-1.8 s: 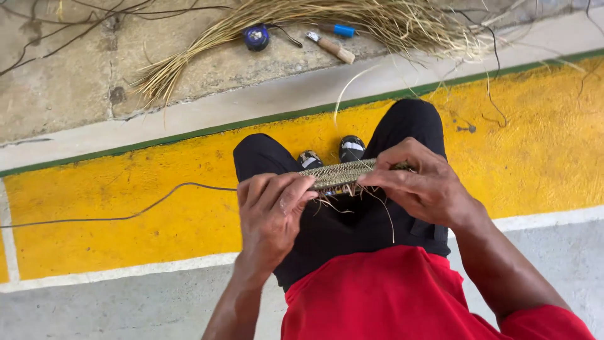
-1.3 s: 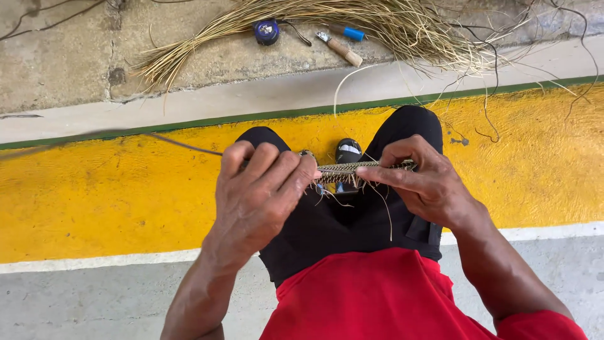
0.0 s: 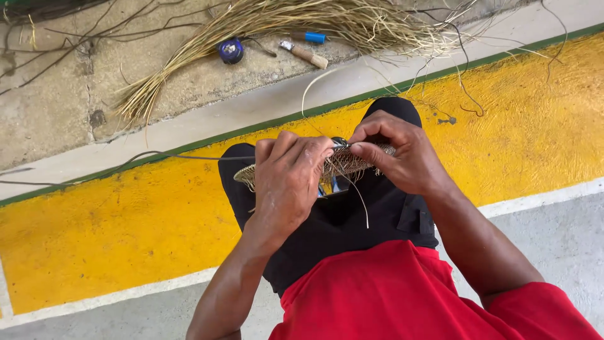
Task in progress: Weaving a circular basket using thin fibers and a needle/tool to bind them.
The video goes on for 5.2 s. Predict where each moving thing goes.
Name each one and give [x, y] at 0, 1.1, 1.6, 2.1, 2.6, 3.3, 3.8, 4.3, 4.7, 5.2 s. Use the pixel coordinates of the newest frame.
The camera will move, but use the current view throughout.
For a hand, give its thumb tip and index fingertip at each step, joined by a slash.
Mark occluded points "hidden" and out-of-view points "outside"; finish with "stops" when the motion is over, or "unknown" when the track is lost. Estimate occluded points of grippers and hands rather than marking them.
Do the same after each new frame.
oval woven basket base: [319, 165] [311, 149] [307, 151] [313, 148] [310, 150] [311, 154] [307, 164] [306, 169] [301, 167] [301, 166]
long dark core strand: [146, 153] [160, 137] [161, 138] [158, 128] [159, 130] [163, 138] [155, 150] [149, 173] stops
thin pale weaving fiber: [310, 87] [393, 219] [297, 78] [318, 30] [385, 21] [421, 36] [442, 85] [426, 114] [375, 249] [398, 254]
left hand: [331, 156]/[330, 144] [322, 119]/[334, 107] [326, 111]/[322, 108] [320, 114]/[324, 105] [321, 118]/[329, 101] [319, 130]/[329, 112] [316, 155]/[327, 130] [326, 183]/[324, 172] [331, 182]/[321, 171] [331, 179]/[322, 169]
right hand: [355, 151]/[359, 142] [535, 147]/[511, 149] [378, 137]/[366, 137] [348, 129]/[353, 124] [340, 126]/[343, 120] [337, 137]/[339, 127] [337, 150]/[338, 143] [349, 142]/[340, 136] [339, 175]/[339, 168] [337, 174]/[333, 169]

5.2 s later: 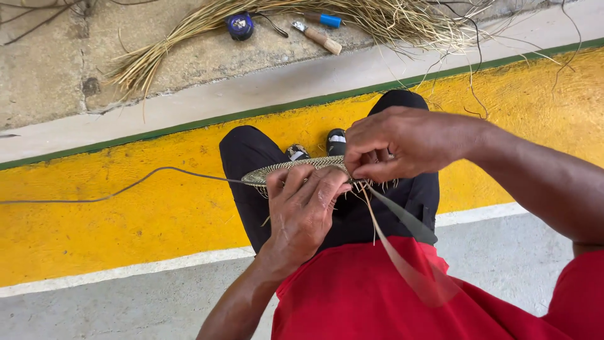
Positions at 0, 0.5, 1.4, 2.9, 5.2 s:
oval woven basket base: [321, 170] [326, 174] [333, 177] [333, 158] [339, 150]
long dark core strand: [162, 168] [172, 152] [177, 143] [171, 123] [189, 118]
thin pale weaving fiber: [420, 274] [420, 255] [438, 194] [410, 104] hidden
left hand: [351, 186]/[344, 175] [342, 179]/[339, 171] [336, 174]/[344, 170] [353, 121]/[354, 115] [350, 113]/[346, 99]
right hand: [358, 181]/[353, 175] [354, 167]/[351, 157] [344, 131]/[348, 127] [380, 96]/[390, 75] unknown

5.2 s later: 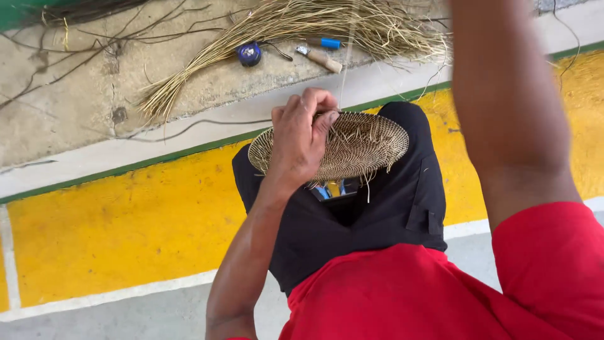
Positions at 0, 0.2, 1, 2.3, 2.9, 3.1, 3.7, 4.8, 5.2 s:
oval woven basket base: [328, 146] [322, 151] [317, 154] [316, 151] [317, 151] [317, 154] [322, 164] [315, 177] [318, 177]
long dark core strand: [200, 121] [193, 124] [191, 124] [187, 127] [190, 130] [189, 128] [185, 142] [182, 160] [185, 162]
thin pale weaving fiber: hidden hidden [310, 69] [333, 28] [347, 17] [349, 15] [376, 31] [399, 249] [404, 255]
left hand: [335, 114]/[331, 102] [328, 109]/[331, 99] [332, 109]/[330, 108] [328, 117]/[324, 112] [330, 119]/[326, 114] [332, 121]/[326, 117] [334, 138]/[327, 134] [333, 178]/[330, 169] [332, 173]/[329, 163]

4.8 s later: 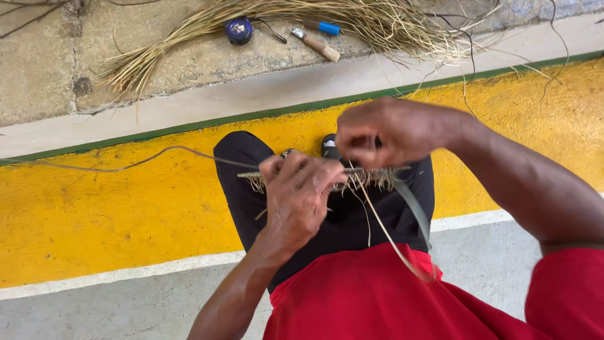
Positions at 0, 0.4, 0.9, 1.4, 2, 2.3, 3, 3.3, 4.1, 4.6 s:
oval woven basket base: [324, 176] [327, 176] [326, 176] [326, 170] [334, 173] [330, 173] [322, 163] [322, 162] [329, 184] [333, 173]
long dark core strand: [173, 147] [176, 152] [180, 151] [180, 144] [196, 148] [181, 142] [149, 116] [170, 49] [157, 169] [159, 166]
thin pale weaving fiber: [406, 257] [410, 262] [421, 204] [330, 105] [311, 76] [323, 82] [345, 94] [340, 96] [339, 132] [340, 110]
left hand: [343, 178]/[341, 168] [343, 172]/[340, 162] [345, 166]/[342, 156] [342, 149]/[340, 144] [345, 150]/[344, 142] [338, 146]/[337, 137] [305, 139]/[301, 129] [318, 114]/[315, 110] [324, 199]/[318, 186] [336, 180]/[341, 163]
right hand: [356, 156]/[354, 151] [353, 166]/[347, 163] [350, 131]/[354, 145] [321, 28]/[327, 59] outside outside/[324, 1] [366, 149]/[352, 133] [371, 153]/[350, 136] [373, 196]/[375, 182] [364, 172]/[376, 164]

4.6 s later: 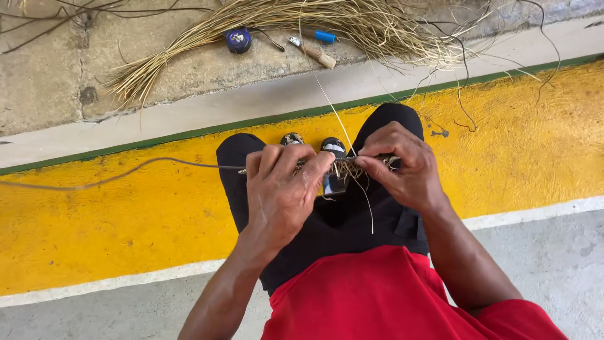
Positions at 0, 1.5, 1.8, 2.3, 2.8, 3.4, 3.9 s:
oval woven basket base: [326, 166] [315, 184] [322, 180] [321, 162] [318, 145] stops
long dark core strand: [159, 159] [162, 187] [158, 148] [171, 119] [195, 92] [193, 93] [188, 94]
thin pale weaving fiber: [332, 106] [319, 116] [322, 118] [348, 101] [406, 97] [475, 46] [482, 86]
left hand: [329, 172]/[332, 156] [343, 210]/[323, 200] [347, 182]/[325, 182] [334, 141]/[334, 138] [334, 102]/[349, 81] [326, 111]/[350, 89] [329, 115]/[350, 92]
right hand: [357, 166]/[368, 157] [367, 202]/[368, 185] [360, 182]/[364, 171] [345, 110]/[343, 115] [465, 23]/[460, 29] [365, 116]/[371, 112] [352, 118]/[358, 107]

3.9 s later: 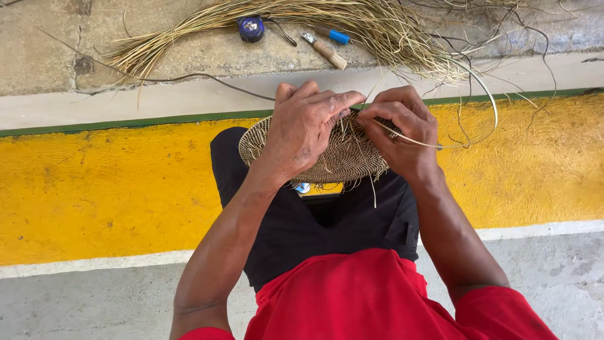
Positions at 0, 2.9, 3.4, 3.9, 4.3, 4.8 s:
oval woven basket base: [323, 146] [324, 147] [324, 148] [323, 151] [330, 154] [349, 153]
long dark core strand: [198, 75] [196, 93] [200, 93] [200, 94] [205, 93] [227, 87]
thin pale weaving fiber: [491, 104] [372, 42] [366, 33] [427, 45] [411, 117] [344, 154]
left hand: [338, 115]/[362, 94] [341, 117]/[355, 104] [338, 117]/[354, 101] [339, 116]/[353, 102] [342, 120]/[356, 100] [345, 133]/[360, 108]
right hand: [360, 121]/[367, 111] [451, 15]/outside [366, 114]/[391, 96] [352, 123]/[359, 116] [355, 140]/[350, 126] [350, 121]/[337, 114]

